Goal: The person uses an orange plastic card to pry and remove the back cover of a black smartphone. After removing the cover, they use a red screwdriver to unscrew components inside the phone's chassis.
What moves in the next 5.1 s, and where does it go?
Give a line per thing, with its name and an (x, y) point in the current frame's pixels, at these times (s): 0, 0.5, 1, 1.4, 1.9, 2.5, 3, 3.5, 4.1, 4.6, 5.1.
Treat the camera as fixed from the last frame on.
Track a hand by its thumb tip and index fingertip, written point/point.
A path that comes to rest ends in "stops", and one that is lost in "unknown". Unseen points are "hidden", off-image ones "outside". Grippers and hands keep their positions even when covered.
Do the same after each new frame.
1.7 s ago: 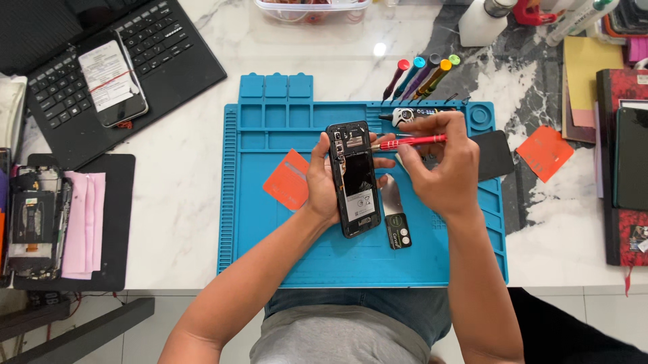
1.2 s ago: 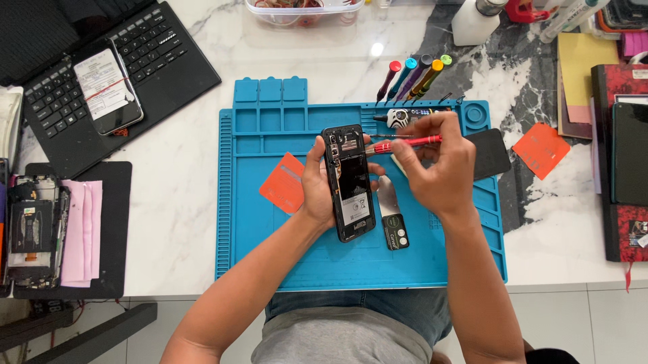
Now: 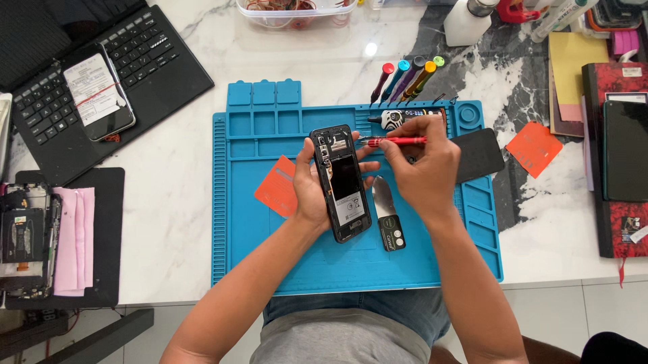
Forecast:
black smartphone with exposed internals: (340, 183) (341, 183) (346, 187) (348, 188) (351, 194) (347, 190) stops
red screwdriver: (396, 141) (402, 139) (407, 140) (409, 142) (411, 138) (403, 137) (404, 135) (405, 136) (405, 137) (404, 139) (402, 141)
left hand: (305, 140)/(359, 134) (309, 139)/(360, 135) (316, 140)/(367, 129) (324, 141)/(372, 132) (330, 144)/(374, 136) (321, 142)/(366, 131) stops
right hand: (383, 140)/(404, 129) (390, 138)/(413, 130) (396, 139)/(415, 132) (397, 131)/(412, 141) (394, 140)/(404, 126) (396, 137)/(409, 121) (397, 137)/(414, 117) (397, 133)/(416, 124) (396, 139)/(418, 121) (392, 139)/(410, 123) (391, 142)/(408, 127)

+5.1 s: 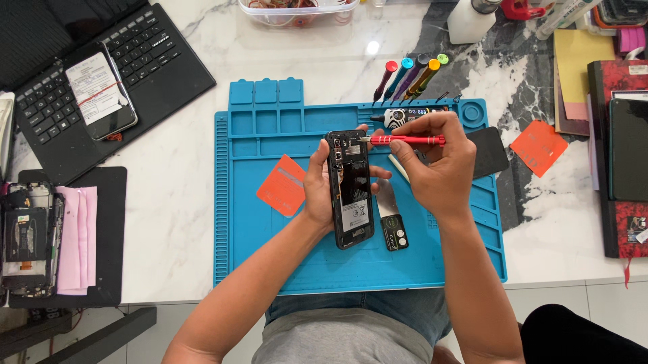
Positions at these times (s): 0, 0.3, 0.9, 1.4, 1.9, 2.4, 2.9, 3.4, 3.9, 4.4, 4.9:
red screwdriver: (405, 140) (403, 142) (403, 143) (405, 142) (405, 139) (406, 139) (421, 132) (409, 136) (411, 135) (406, 139) (407, 140)
right hand: (394, 140)/(411, 125) (394, 134)/(407, 137) (398, 134)/(412, 135) (405, 137)/(416, 136) (400, 143)/(417, 133) (401, 138)/(419, 127) (411, 133)/(433, 119) (400, 138)/(420, 126) (402, 135)/(421, 125) (392, 138)/(407, 132) (400, 130)/(412, 131)

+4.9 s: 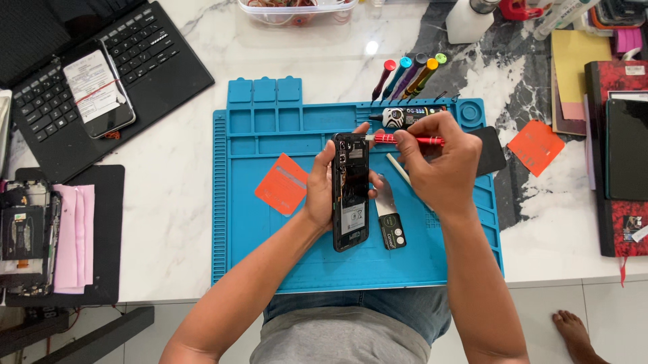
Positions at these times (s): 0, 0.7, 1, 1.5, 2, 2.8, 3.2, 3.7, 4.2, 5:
right hand: (399, 128)/(411, 130) (394, 133)/(417, 114) (400, 128)/(420, 121) (400, 131)/(422, 114) (406, 128)/(427, 113) (404, 140)/(426, 122) (403, 138)/(423, 121) (390, 141)/(413, 132) (393, 147)/(406, 160) (398, 146)/(415, 152)

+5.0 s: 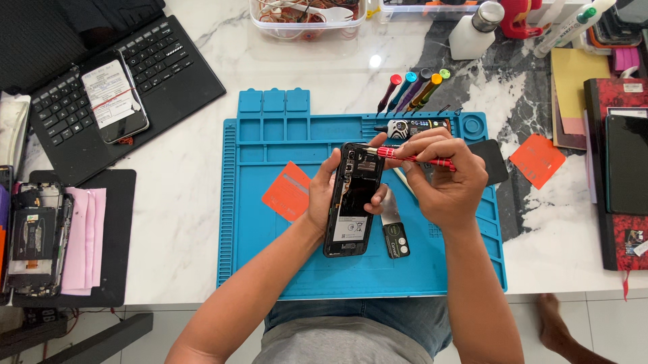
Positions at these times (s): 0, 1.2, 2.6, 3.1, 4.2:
red screwdriver: (410, 157) (414, 149) (412, 150) (410, 150) (418, 143)
left hand: (333, 150)/(382, 135) (342, 148)/(381, 133) (339, 147)/(376, 131) (338, 148)/(375, 134) (340, 149)/(364, 129)
right hand: (403, 156)/(419, 163) (409, 142)/(426, 139) (408, 149)/(422, 148) (407, 145)/(419, 147) (408, 142)/(427, 134)

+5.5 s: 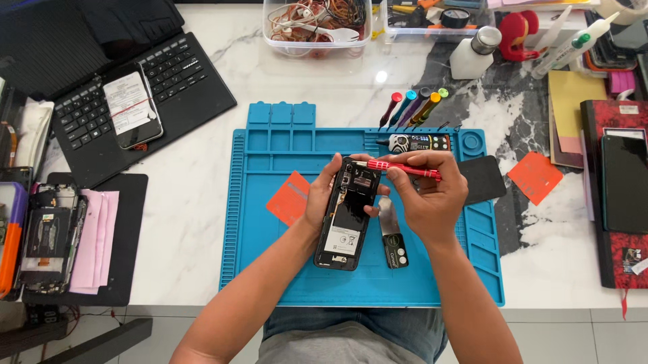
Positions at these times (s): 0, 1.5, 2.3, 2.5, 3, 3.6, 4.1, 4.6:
right hand: (388, 166)/(409, 165) (384, 168)/(388, 167) (384, 166)/(395, 163) (382, 176)/(389, 166) (383, 167)/(396, 155) (389, 173)/(394, 160) (385, 168)/(400, 163) (393, 165)/(403, 169)

